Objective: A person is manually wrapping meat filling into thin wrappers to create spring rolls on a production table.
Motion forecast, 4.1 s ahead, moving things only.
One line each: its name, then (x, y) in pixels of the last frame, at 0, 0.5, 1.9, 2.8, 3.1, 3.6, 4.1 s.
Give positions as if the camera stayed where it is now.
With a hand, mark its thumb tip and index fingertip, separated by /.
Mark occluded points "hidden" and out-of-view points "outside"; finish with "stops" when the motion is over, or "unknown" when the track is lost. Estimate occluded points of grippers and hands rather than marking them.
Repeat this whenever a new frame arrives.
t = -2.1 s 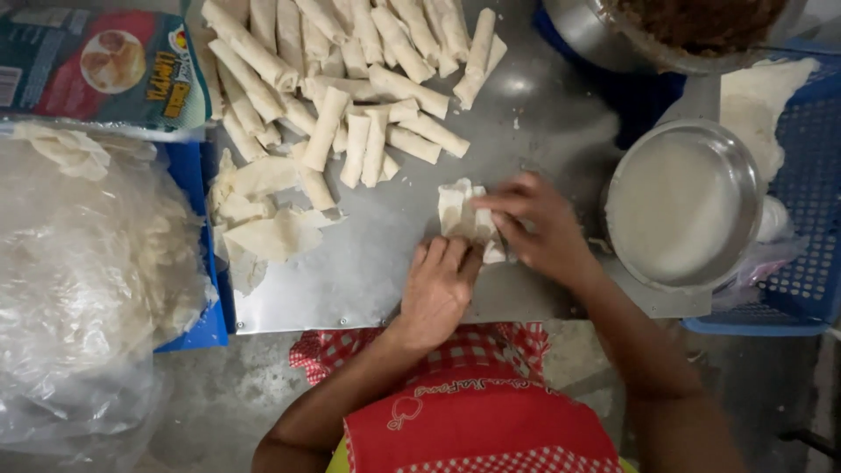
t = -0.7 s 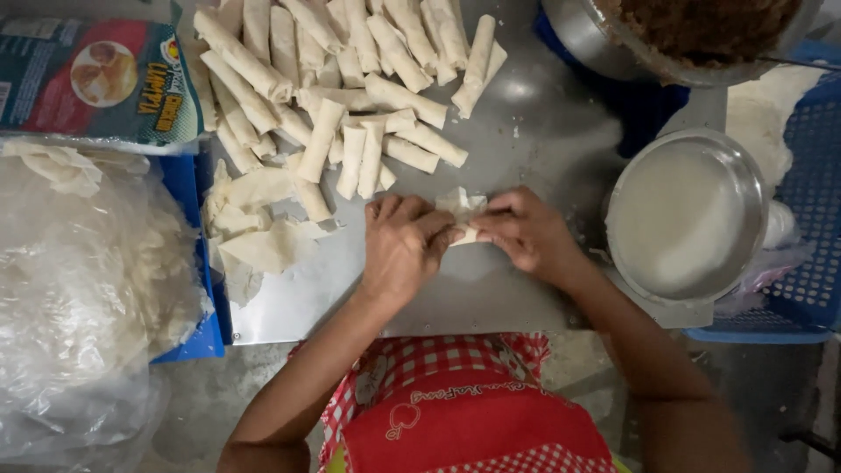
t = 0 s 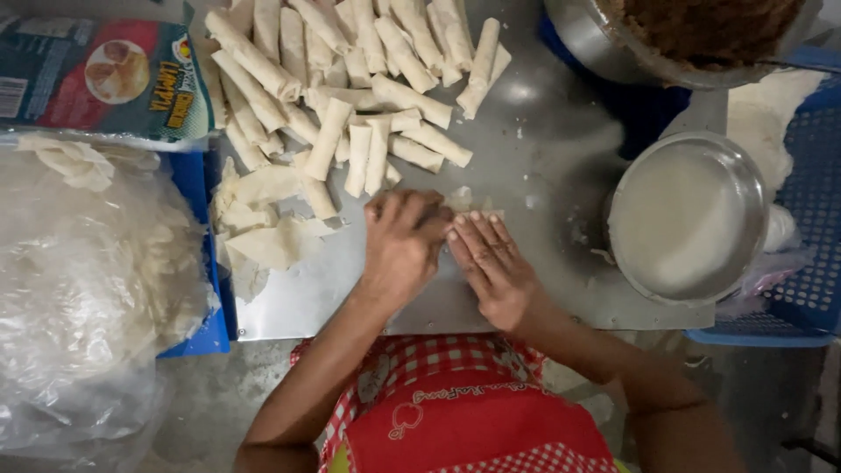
spring roll: (473, 214) (445, 192) (511, 23) stops
clear plastic bag: (79, 297) (79, 297) (79, 297) outside outside outside outside
thin round wrapper: hidden hidden hidden hidden hidden (50, 328) outside
left hand: (449, 219)/(447, 212) (348, 251)/(348, 238) (254, 260)/(223, 230) outside outside unknown
right hand: (466, 264)/(450, 237) (451, 208)/(441, 175) (429, 272)/(427, 276) (312, 361)/(292, 360) (146, 338)/(69, 340) (72, 343)/(90, 346) (17, 150)/outside

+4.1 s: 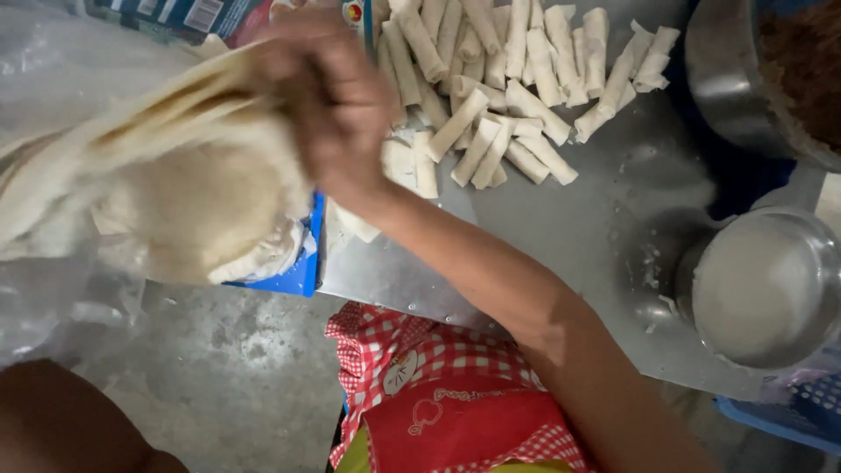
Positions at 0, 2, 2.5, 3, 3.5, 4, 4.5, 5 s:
clear plastic bag: (59, 269) (196, 323) stops
thin round wrapper: (164, 118) hidden (371, 180) (397, 200) (426, 257) (477, 329) (513, 251) (337, 191)
thin cream wrapper sheet: hidden hidden hidden hidden (340, 261) (335, 322) (352, 176) (261, 190)
left hand: (4, 264)/outside (169, 228)/(69, 225) (436, 335)/(430, 270) (420, 287)/(402, 242) (302, 257)/(305, 234) (281, 304)/(287, 286) (292, 123)/(284, 110) unknown

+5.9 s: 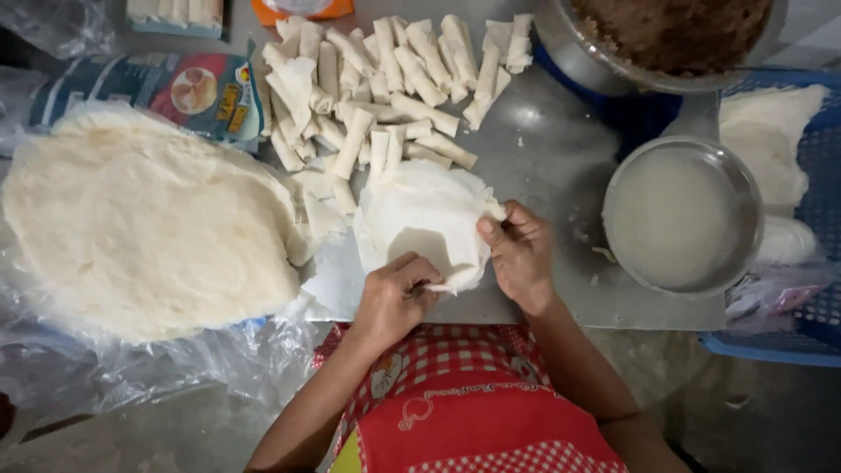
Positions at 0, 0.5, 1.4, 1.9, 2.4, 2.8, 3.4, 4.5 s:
thin round wrapper: (423, 223) (435, 238) (427, 211) (429, 211) (414, 201) (419, 208) (419, 212) (445, 181)
left hand: (440, 282)/(439, 282) (393, 175)/(391, 159) (468, 265)/(460, 253) (480, 261)/(462, 228) (441, 231)/(429, 225) (444, 238)/(440, 249) (437, 241)/(439, 247) (462, 214)/(448, 210)
right hand: (483, 213)/(486, 221) (486, 214)/(494, 205) (460, 275)/(468, 223) (480, 218)/(492, 195) (495, 223)/(502, 218) (485, 245)/(477, 241) (470, 243)/(472, 244) (454, 300)/(487, 244)

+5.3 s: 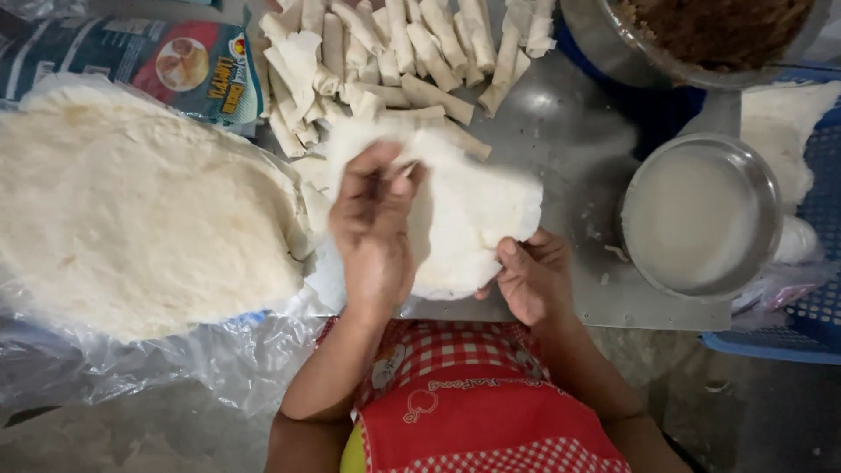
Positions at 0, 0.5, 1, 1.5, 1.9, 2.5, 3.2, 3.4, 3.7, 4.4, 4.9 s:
thin round wrapper: (467, 217) (454, 257) (466, 256) (491, 264) (514, 233) (517, 299) (456, 250) (463, 250) stops
thin pale wrapper sheet: hidden hidden hidden (373, 275) (278, 262) (270, 176) stops
left hand: (403, 178)/(388, 155) (424, 223)/(427, 217) (430, 237)/(428, 221) (335, 249)/(338, 225) (190, 239)/(175, 235) (473, 302)/(469, 284) (436, 302)/(426, 260) (431, 307)/(419, 260) (424, 303)/(405, 256) (403, 296)/(392, 270) (407, 290)/(395, 282)
right hand: (505, 251)/(500, 242) (493, 233)/(519, 246) (511, 209)/(501, 220) (531, 217)/(532, 230) (582, 195)/(562, 198) (578, 274)/(563, 256) (475, 251)/(491, 200) (429, 252)/(439, 190) (639, 181)/(670, 149) outside (689, 175)/(686, 193)

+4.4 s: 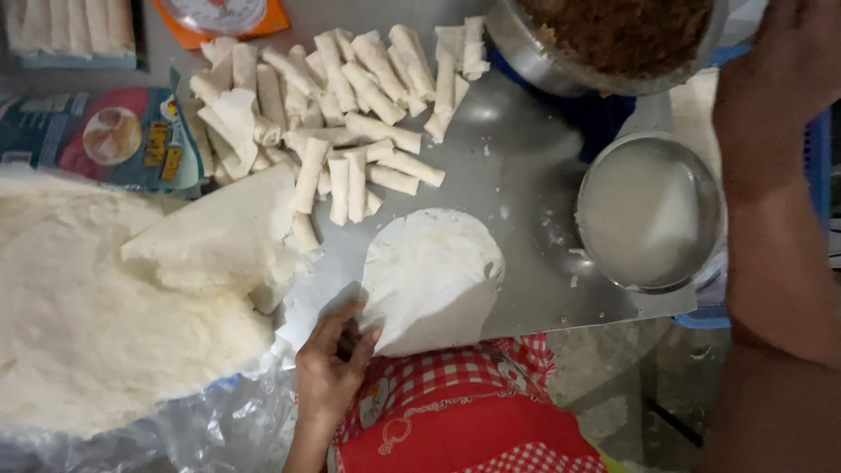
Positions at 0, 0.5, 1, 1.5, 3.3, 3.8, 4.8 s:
metal fork: hidden (568, 183) (472, 277) (469, 287) hidden (687, 84) (687, 84)
portion of brown meat filling: hidden (503, 162) (425, 291) (418, 299) (426, 291) (426, 291) hidden
left hand: (375, 334)/(361, 309) (379, 327)/(365, 321) (375, 324)/(368, 316) (373, 326)/(368, 315) (357, 338)/(368, 322) (397, 349)/(394, 340) (431, 325)/(435, 305)
right hand: (779, 30)/outside (626, 180)/(626, 198) (486, 273)/(507, 272) (480, 281)/(498, 280) (716, 164)/(721, 153) (498, 286)/(502, 277) (450, 324)/(440, 302)

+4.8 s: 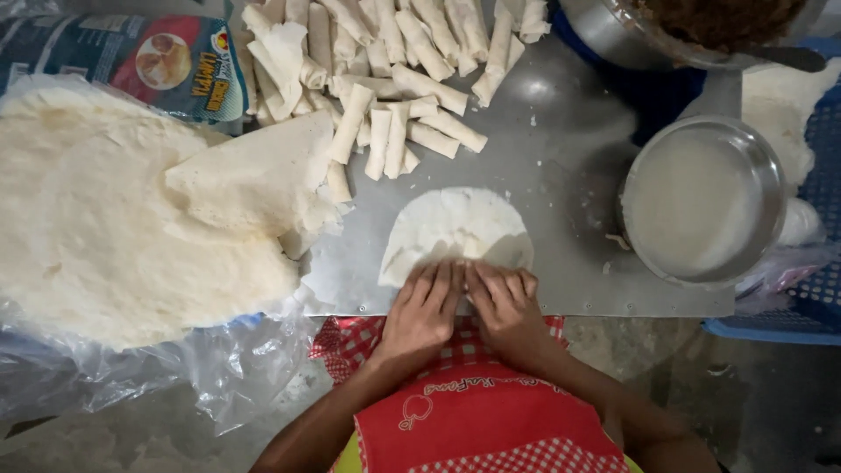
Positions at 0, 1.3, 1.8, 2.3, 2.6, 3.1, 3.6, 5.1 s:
thin round wrapper: (456, 239) (455, 260) (459, 258) (456, 255) (457, 254) (475, 238) (470, 234) (477, 232)
left hand: (454, 291)/(461, 271) (437, 278)/(433, 268) (416, 294)/(428, 285) (446, 302)/(462, 282) (459, 292)/(466, 278) (474, 282)/(486, 272) (478, 286)/(482, 268) (463, 253)/(464, 245)
right hand: (473, 293)/(465, 270) (484, 275)/(487, 264) (498, 283)/(484, 275) (480, 316)/(468, 287) (545, 273)/(551, 261) (607, 255)/(612, 227) (497, 262)/(488, 201) (487, 261)/(479, 252)

